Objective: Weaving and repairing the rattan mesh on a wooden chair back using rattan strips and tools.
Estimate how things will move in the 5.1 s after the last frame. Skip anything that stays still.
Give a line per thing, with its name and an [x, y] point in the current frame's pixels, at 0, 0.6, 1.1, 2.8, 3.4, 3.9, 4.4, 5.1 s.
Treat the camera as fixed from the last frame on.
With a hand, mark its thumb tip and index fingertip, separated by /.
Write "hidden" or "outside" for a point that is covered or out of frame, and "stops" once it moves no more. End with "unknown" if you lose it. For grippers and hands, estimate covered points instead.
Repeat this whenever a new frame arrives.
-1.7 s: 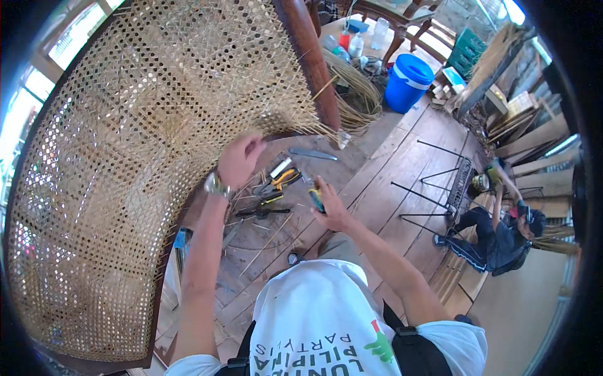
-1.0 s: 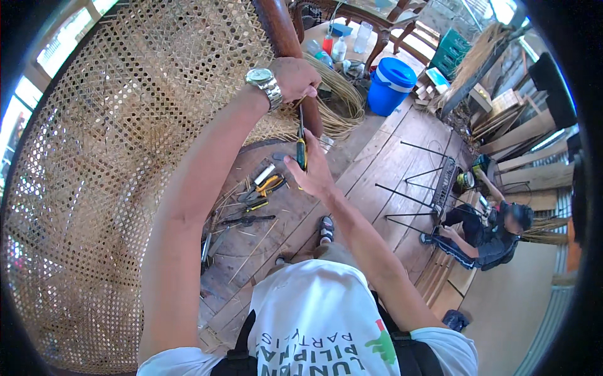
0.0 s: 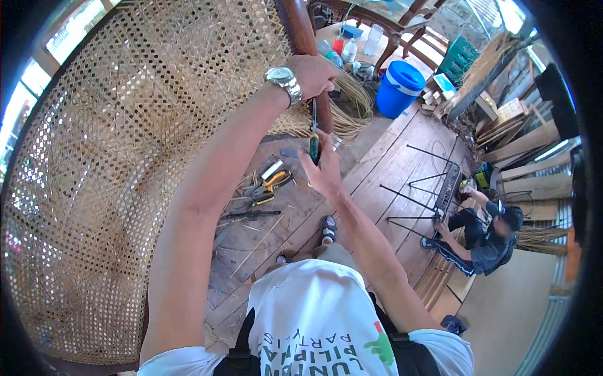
yellow-handled snips: [314, 141] [246, 232] stops
black-handled cutters: [258, 201] [258, 201] [284, 167] hidden [365, 161] [333, 81] stops
left hand: [315, 88]/[308, 84] [191, 227]/[184, 218] [214, 246]/[204, 235] [310, 51]/[302, 54] [328, 57]/[326, 53] [293, 106]/[290, 97] [294, 104]/[291, 97] [297, 101]/[291, 98]
right hand: [283, 156]/[297, 137] [243, 250]/[231, 224] [261, 184]/[256, 178] [295, 114]/[288, 118] [348, 143]/[338, 144] [305, 88]/[309, 82] stops

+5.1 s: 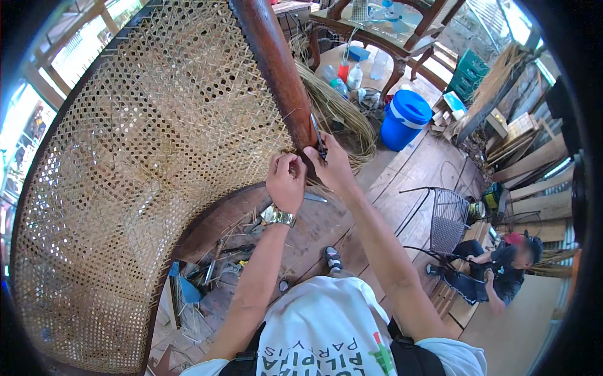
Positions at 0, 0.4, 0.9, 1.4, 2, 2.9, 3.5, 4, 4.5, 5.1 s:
bundle of rattan strips: [343, 115] [343, 115] [343, 115] [343, 115] [343, 115] [343, 115] [343, 115] [343, 115] [340, 104] [348, 96]
left hand: [283, 162]/[277, 158] [279, 160]/[276, 163] [267, 173]/[259, 169] [309, 203]/[289, 179] [300, 227]/[285, 201] [219, 323]/[215, 320] [241, 294]/[239, 290] [329, 233]/[326, 230] [367, 188]/[364, 186] [355, 145]/[354, 145]
right hand: [288, 153]/[299, 136] [292, 153]/[303, 138] [291, 153]/[304, 141] [290, 153]/[301, 143] [278, 149]/[297, 131] [247, 276]/[243, 269] [284, 263]/[285, 259] [354, 175]/[358, 166] [342, 142]/[340, 140] [362, 121]/[357, 119]

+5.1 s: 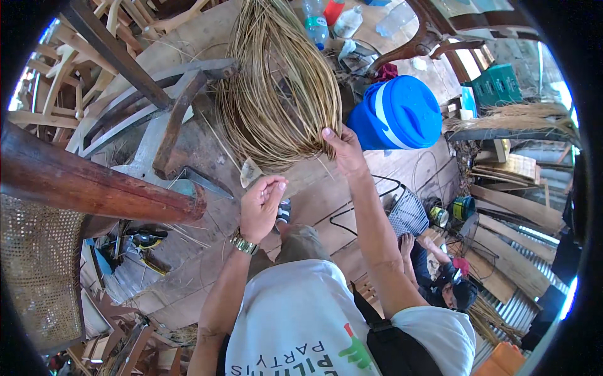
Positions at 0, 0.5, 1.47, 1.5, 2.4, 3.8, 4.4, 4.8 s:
bundle of rattan strips: [279, 89] [280, 76] [290, 70] [290, 68] [289, 73] [277, 69] [287, 57] [291, 60]
left hand: [264, 187]/[266, 182] [281, 134]/[280, 128] [275, 109]/[269, 110] [271, 113]/[268, 113] [278, 141]/[279, 137] [252, 158]/[252, 153] [281, 103]/[275, 109] [282, 105]/[278, 105]
right hand: [307, 133]/[302, 124] [298, 134]/[292, 130] [289, 138]/[282, 135] [290, 137]/[282, 134] [300, 131]/[294, 138] [285, 129]/[281, 123] [302, 124]/[296, 116] [307, 122]/[301, 114]

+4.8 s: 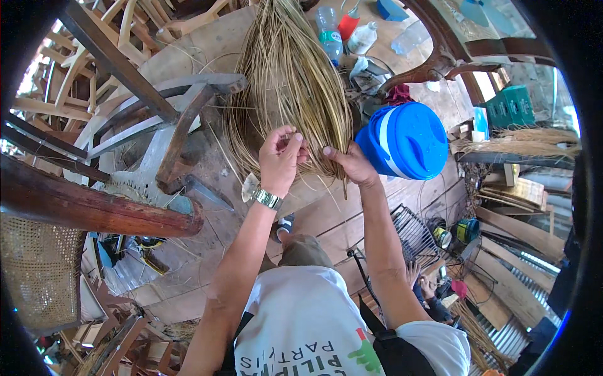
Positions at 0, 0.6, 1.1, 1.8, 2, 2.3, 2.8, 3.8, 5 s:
left hand: [281, 136]/[279, 134] [279, 142]/[279, 142] [300, 160]/[296, 149] [284, 148]/[282, 145] [282, 149]/[279, 145] [260, 162]/[257, 160] [248, 162]/[251, 155] [241, 140]/[239, 142] [270, 140]/[271, 132]
right hand: [307, 153]/[302, 142] [312, 151]/[308, 140] [317, 149]/[313, 138] [318, 149]/[316, 133] [315, 147]/[313, 137] [313, 150]/[310, 138] [307, 152]/[304, 141] [323, 145]/[322, 130] [307, 153]/[315, 134]

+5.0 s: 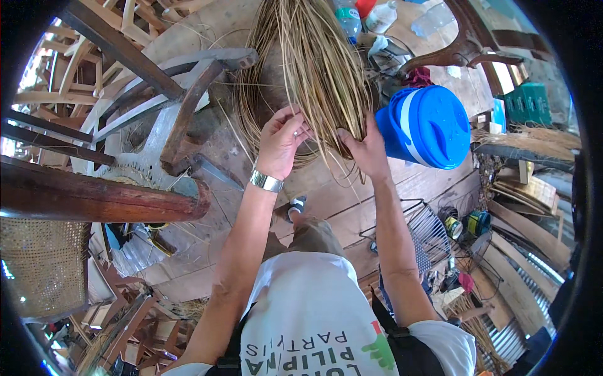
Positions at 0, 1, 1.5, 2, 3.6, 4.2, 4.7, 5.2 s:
bundle of rattan strips: [309, 80] [305, 76] [308, 80] [317, 76] [318, 89] [312, 83] [306, 83] [306, 83]
left hand: [281, 118]/[283, 110] [275, 120]/[273, 115] [297, 113]/[293, 110] [298, 112]/[298, 116] [253, 144]/[253, 145] [289, 123]/[276, 114] [261, 131]/[260, 129] [253, 141]/[254, 140]
right hand: [322, 134]/[332, 113] [313, 138]/[317, 122] [337, 136]/[345, 121] [355, 134]/[347, 133] [305, 131]/[309, 129] [307, 122]/[300, 116] [309, 129]/[311, 119] [260, 124]/[276, 115]

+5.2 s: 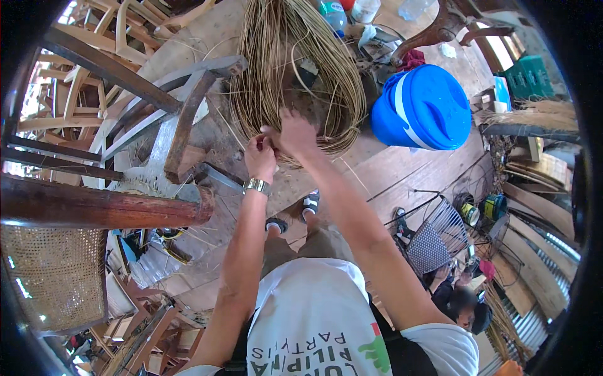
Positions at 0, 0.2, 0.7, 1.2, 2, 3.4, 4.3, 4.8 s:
left hand: [252, 139]/[253, 139] [249, 143]/[240, 133] [264, 131]/[248, 106] [274, 98]/[267, 101] [261, 121]/[263, 117] [272, 116]/[271, 118] [226, 138]/[224, 140] [246, 149]/[243, 145]
right hand: [256, 123]/[272, 112] [264, 120]/[269, 116] [296, 105]/[289, 102] [285, 112]/[277, 111] [276, 117]/[271, 113] [288, 113]/[285, 110] [286, 150]/[297, 114] [315, 131]/[314, 125]

